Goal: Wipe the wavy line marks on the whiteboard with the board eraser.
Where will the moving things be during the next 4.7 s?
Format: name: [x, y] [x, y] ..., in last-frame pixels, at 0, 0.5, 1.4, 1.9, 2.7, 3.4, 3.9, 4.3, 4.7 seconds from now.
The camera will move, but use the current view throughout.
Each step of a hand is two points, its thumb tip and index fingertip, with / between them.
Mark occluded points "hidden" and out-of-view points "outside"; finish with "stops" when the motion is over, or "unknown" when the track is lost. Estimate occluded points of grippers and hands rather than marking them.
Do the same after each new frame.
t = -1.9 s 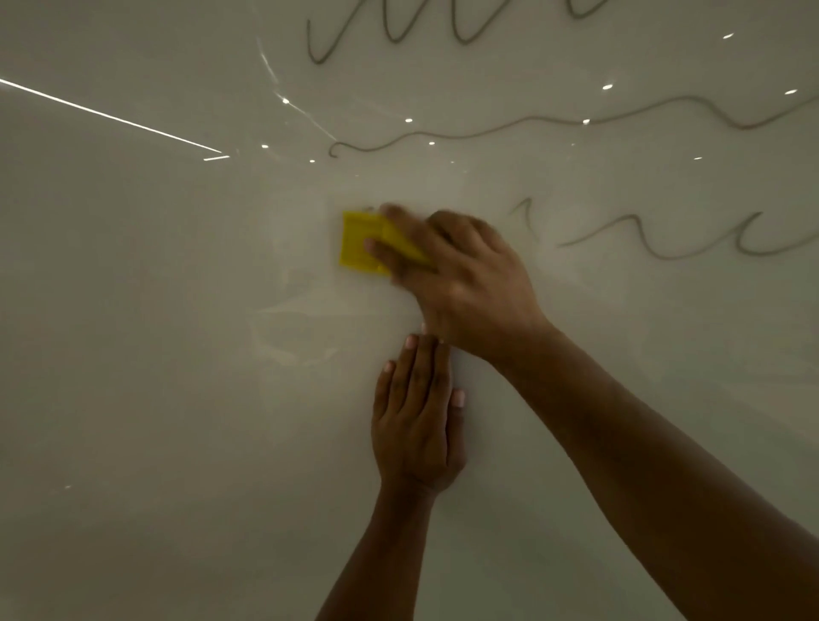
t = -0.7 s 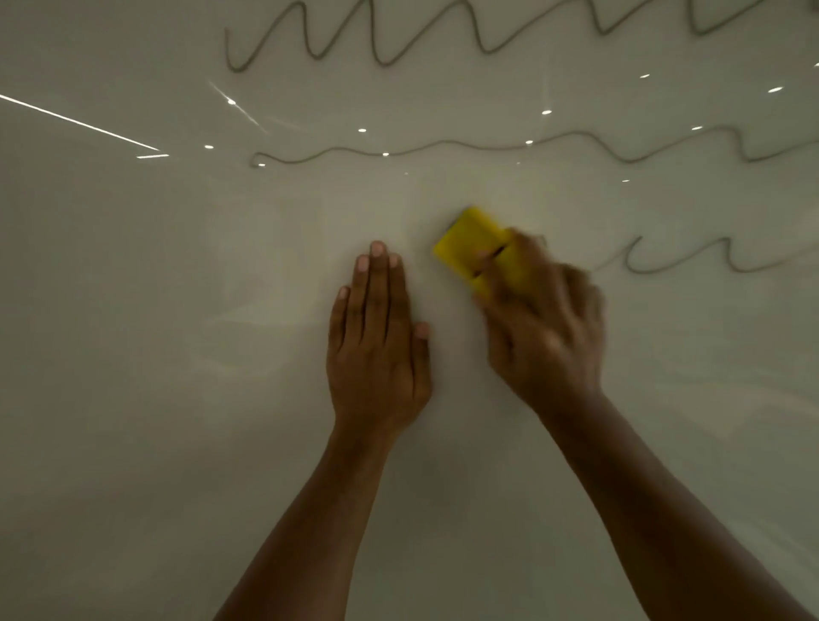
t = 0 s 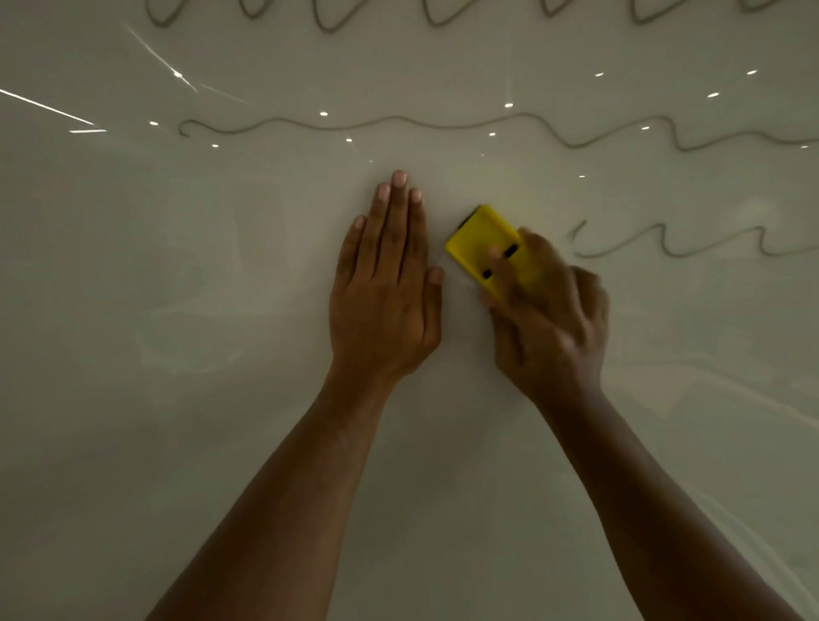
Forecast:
yellow board eraser: [496, 256] [512, 269] [570, 263] [680, 236] [794, 239] outside outside outside outside
left hand: [424, 261]/[400, 192] [425, 260]/[398, 194] [428, 263]/[411, 194] [500, 265]/[502, 192] [621, 273]/[635, 199] [661, 287]/[687, 212] [677, 295]/[701, 213] [724, 294]/[746, 214] [746, 289]/[777, 210]
right hand: [524, 276]/[529, 237] [527, 300]/[522, 270] [604, 291]/[598, 263] [674, 280]/[693, 232] [773, 278]/[810, 235] outside outside outside outside

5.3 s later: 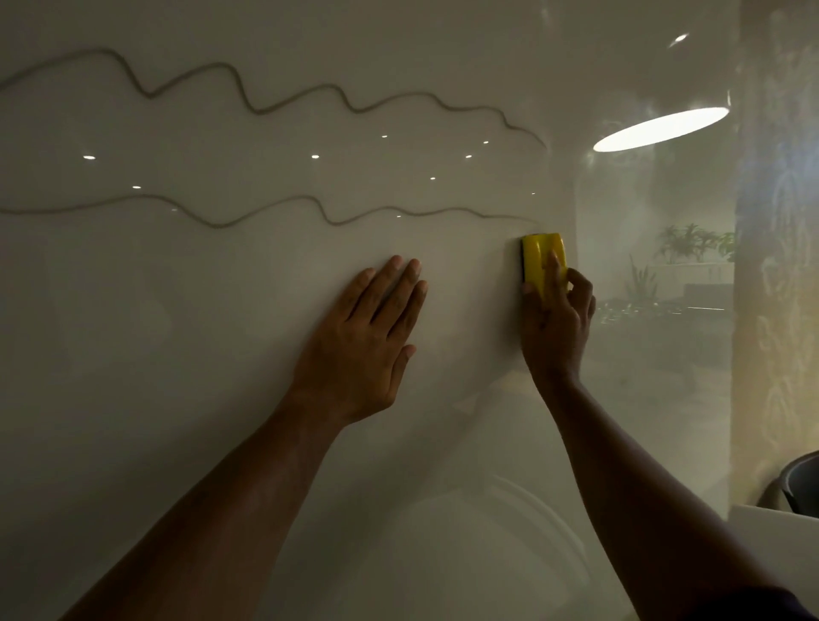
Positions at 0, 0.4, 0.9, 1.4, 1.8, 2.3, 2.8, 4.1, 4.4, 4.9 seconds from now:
yellow board eraser: [544, 269] [580, 258] [533, 221] [538, 229] [469, 218] [349, 242] [593, 312] [157, 230] [73, 242] [93, 183]
left hand: [413, 337]/[419, 271] [414, 337]/[421, 272] [411, 336]/[418, 271] [380, 333]/[388, 267] [349, 333]/[356, 263] [290, 333]/[303, 266] [258, 340]/[272, 269] [86, 370]/[84, 284] [3, 387]/[16, 298] outside
right hand: [528, 289]/[551, 255] [565, 271]/[589, 243] [509, 235]/[534, 200] [519, 245]/[546, 213] [457, 244]/[471, 205] [378, 268]/[365, 233] [583, 305]/[609, 293] [191, 258]/[172, 203] [115, 282]/[80, 229] [79, 244]/[60, 181]

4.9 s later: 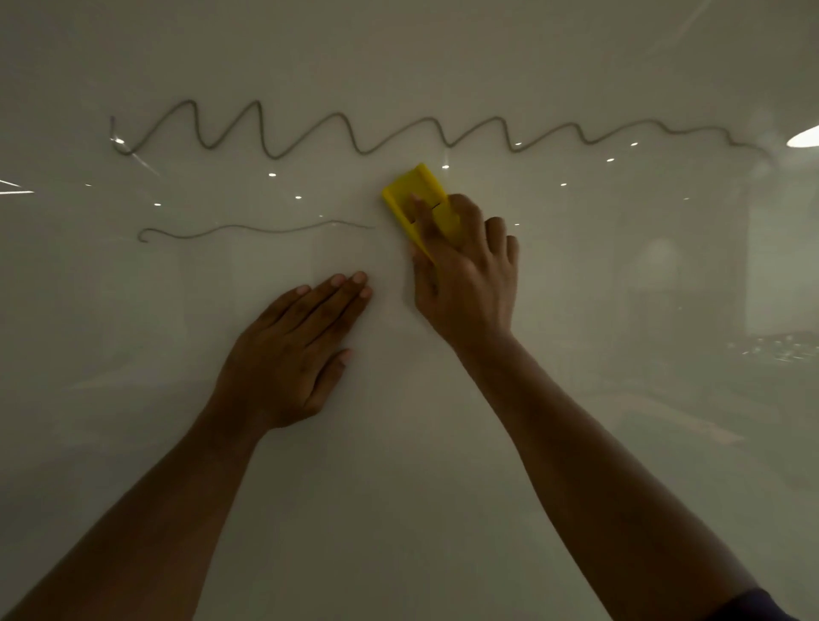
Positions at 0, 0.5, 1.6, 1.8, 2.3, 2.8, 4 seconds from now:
yellow board eraser: [424, 210] [410, 200] [257, 194] [250, 207] [238, 208] [200, 241] [138, 185]
left hand: [340, 343]/[354, 284] [341, 342]/[354, 284] [326, 348]/[345, 296] [325, 346]/[343, 295] [312, 348]/[326, 300] [190, 310]/[109, 256] [171, 313]/[90, 258]
right hand: [409, 250]/[404, 209] [402, 238]/[401, 193] [272, 233]/[238, 207] [273, 230]/[244, 204] [258, 232]/[235, 205] [232, 255]/[199, 235] [160, 219]/[120, 177]

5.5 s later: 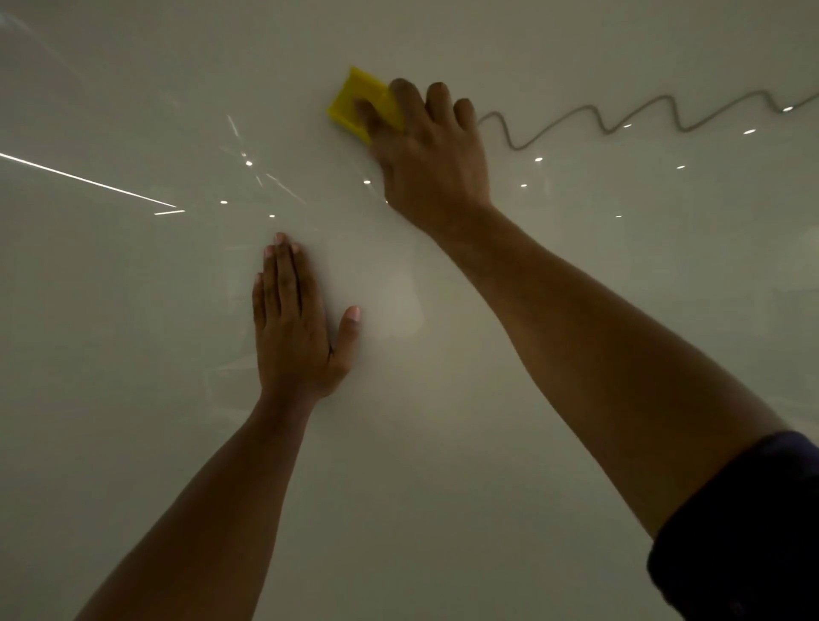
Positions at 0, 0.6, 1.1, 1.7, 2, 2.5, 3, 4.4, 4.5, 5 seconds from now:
yellow board eraser: [372, 109] [470, 96] [540, 116] [585, 126] [632, 113] [716, 87] [691, 115] outside outside outside
left hand: [348, 302]/[288, 248] [378, 237]/[328, 188] [433, 219]/[379, 173] [451, 214]/[406, 165] [455, 212]/[419, 159] [529, 204]/[503, 145] [584, 174]/[559, 115] [707, 182]/[713, 104] [736, 183]/[741, 106] [769, 179]/[771, 104]
right hand: [392, 146]/[363, 99] [476, 122]/[463, 93] [575, 135]/[560, 106] [629, 143]/[616, 108] [645, 149]/[633, 117] [711, 128]/[727, 75] [703, 153]/[698, 108] outside outside outside

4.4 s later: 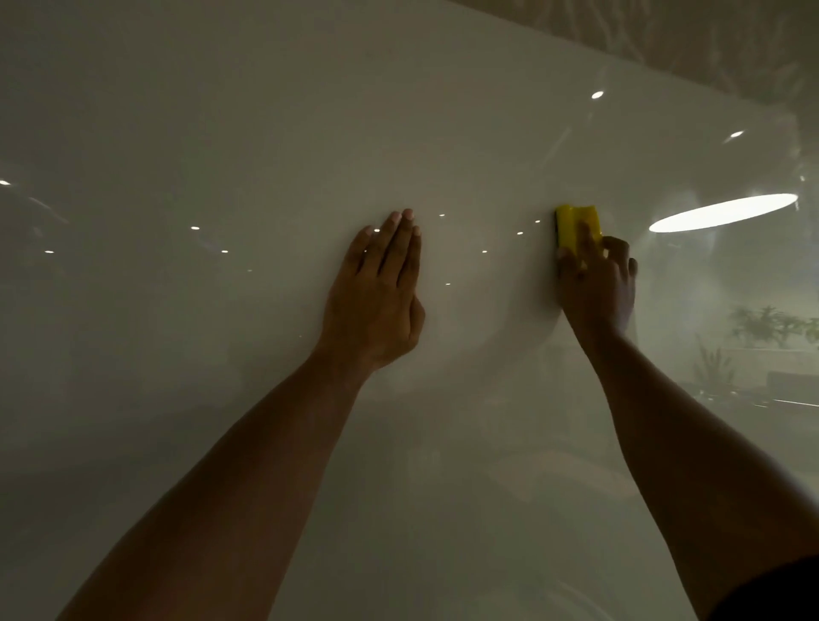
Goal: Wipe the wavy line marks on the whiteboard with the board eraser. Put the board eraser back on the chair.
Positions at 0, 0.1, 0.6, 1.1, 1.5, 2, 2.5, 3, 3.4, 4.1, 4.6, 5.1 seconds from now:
yellow board eraser: [580, 237] [552, 242] [576, 234] [569, 220] [502, 222] [522, 277] [492, 389] outside outside outside outside outside
left hand: [411, 286]/[410, 222] [432, 289]/[430, 227] [454, 289]/[450, 230] [456, 292]/[452, 233] [451, 296]/[435, 232] [443, 314]/[424, 252] [451, 394]/[473, 351] outside outside outside outside outside
right hand: [567, 254]/[586, 228] [550, 273]/[557, 242] [570, 260]/[581, 224] [571, 242]/[593, 209] [506, 250]/[509, 215] [522, 306]/[526, 272] [478, 411]/[466, 391] outside outside unknown

